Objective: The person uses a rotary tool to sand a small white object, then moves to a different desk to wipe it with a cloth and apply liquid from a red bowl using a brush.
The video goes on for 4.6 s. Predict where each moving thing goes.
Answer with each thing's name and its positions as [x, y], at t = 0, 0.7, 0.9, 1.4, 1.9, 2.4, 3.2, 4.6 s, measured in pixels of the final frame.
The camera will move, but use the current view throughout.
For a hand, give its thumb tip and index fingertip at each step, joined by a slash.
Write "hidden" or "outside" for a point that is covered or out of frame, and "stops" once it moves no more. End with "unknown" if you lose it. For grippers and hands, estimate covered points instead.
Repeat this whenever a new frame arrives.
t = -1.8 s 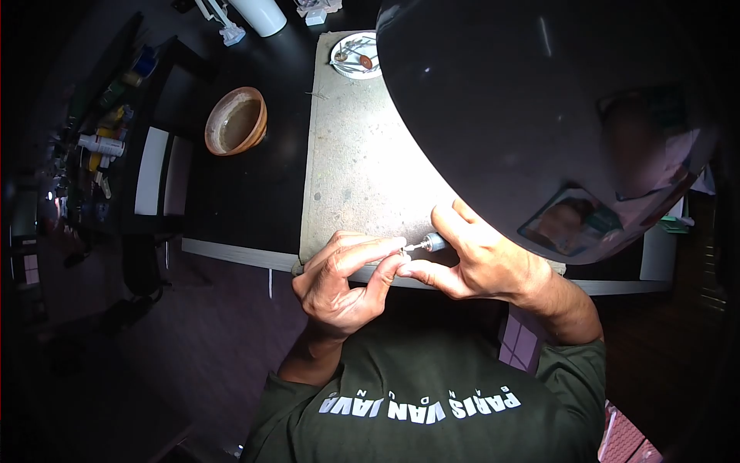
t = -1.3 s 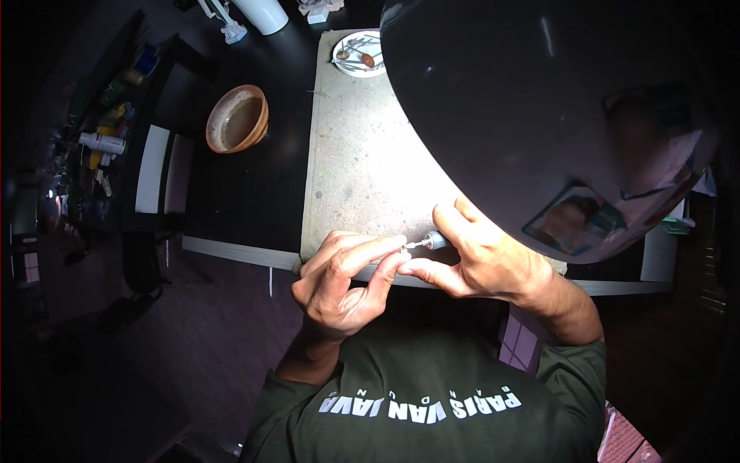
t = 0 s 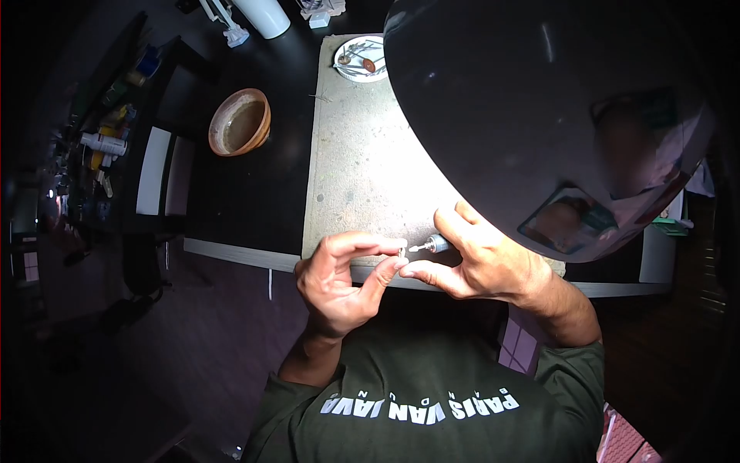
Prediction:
left hand: [397, 257]/[374, 239] [392, 256]/[384, 246] [392, 255]/[391, 250] [399, 264]/[392, 259] [401, 266]/[390, 260] [401, 263]/[396, 255] [391, 252]/[374, 227] [404, 258]/[377, 224]
right hand: [409, 275]/[437, 236] [414, 262]/[437, 235] [414, 262]/[434, 233] [417, 259]/[433, 226] [420, 256]/[428, 221] [418, 258]/[425, 222] [413, 269]/[436, 230] [413, 264]/[437, 226]

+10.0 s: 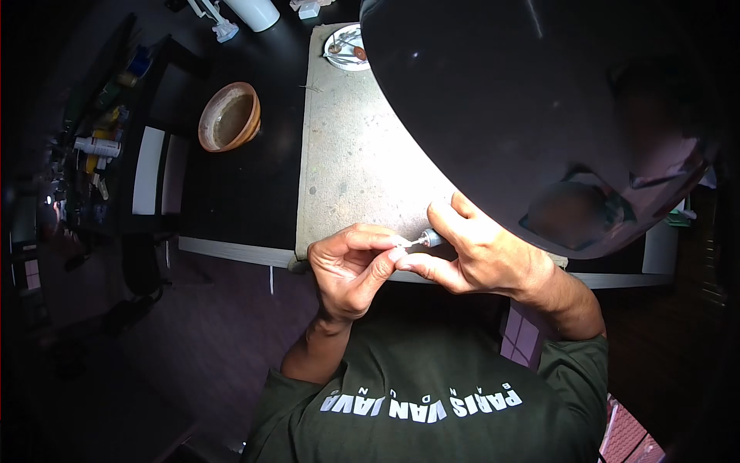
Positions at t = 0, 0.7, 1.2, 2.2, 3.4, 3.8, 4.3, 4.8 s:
gray rotary tool handpiece: [432, 237] [433, 237] [436, 238] [438, 239] [437, 236] [437, 235] [437, 235] [446, 225]
right hand: [405, 264]/[433, 227] [406, 265]/[434, 226] [407, 265]/[433, 226] [416, 268]/[442, 231] [416, 270]/[444, 235] [418, 270]/[448, 236] [418, 271]/[447, 239] [423, 259]/[449, 232]

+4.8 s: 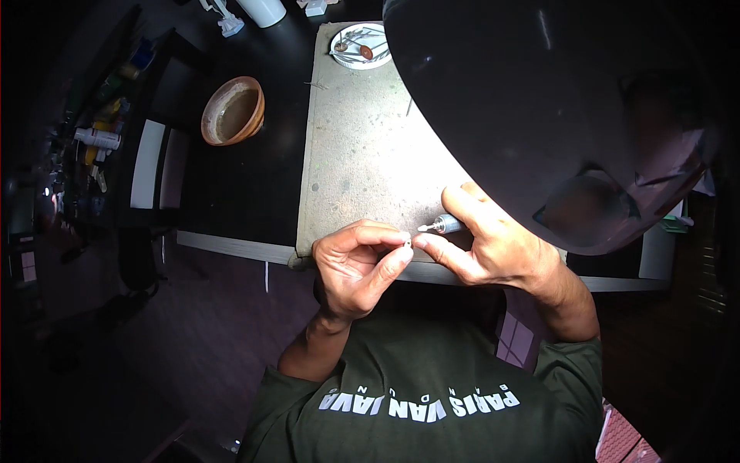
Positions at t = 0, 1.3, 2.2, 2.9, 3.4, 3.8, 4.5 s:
gray rotary tool handpiece: [447, 223] [439, 236] [452, 220] [542, 80] [538, 87] [545, 96] [558, 114]
small white dental crown: [408, 244] hidden [390, 234] hidden hidden hidden hidden
right hand: [424, 257]/[450, 229] [427, 249]/[440, 222] [442, 233]/[445, 210] [541, 100]/[547, 78] [533, 105]/[542, 73] [551, 171]/[556, 146] [580, 234]/[583, 228]

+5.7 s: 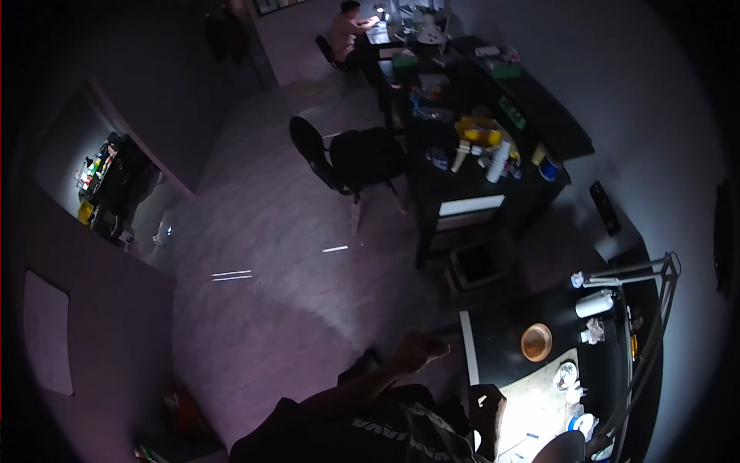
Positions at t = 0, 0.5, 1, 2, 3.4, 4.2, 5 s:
left hand: [446, 349]/[447, 347] [262, 287]/[265, 282] [200, 241]/[202, 241] [178, 130]/[180, 131] [174, 116]/[175, 116] [134, 156]/[135, 157] [108, 183]/[108, 185]
right hand: [480, 388]/[481, 386] [294, 282]/[293, 278] [211, 222]/[211, 220] [192, 130]/[193, 130] [181, 111]/[181, 112] [144, 149]/[144, 151] [107, 173]/[107, 173]

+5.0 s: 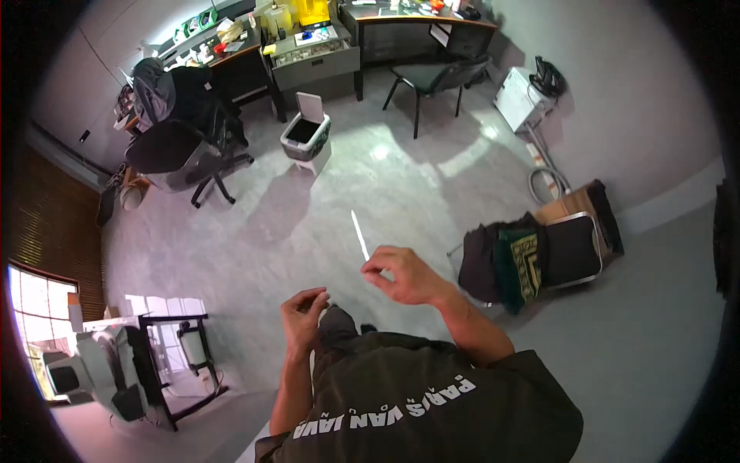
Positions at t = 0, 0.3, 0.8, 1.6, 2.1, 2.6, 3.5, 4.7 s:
left hand: [325, 295]/[324, 289] [320, 165]/[321, 167] [387, 49]/[388, 51] outside outside [363, 10]/[361, 10] [371, 12]/[369, 12] [390, 5]/[389, 4]
right hand: [370, 277]/[368, 273] [356, 182]/[355, 180] [405, 65]/[404, 65] outside outside outside [437, 3]/[436, 3] [438, 2]/[436, 3]

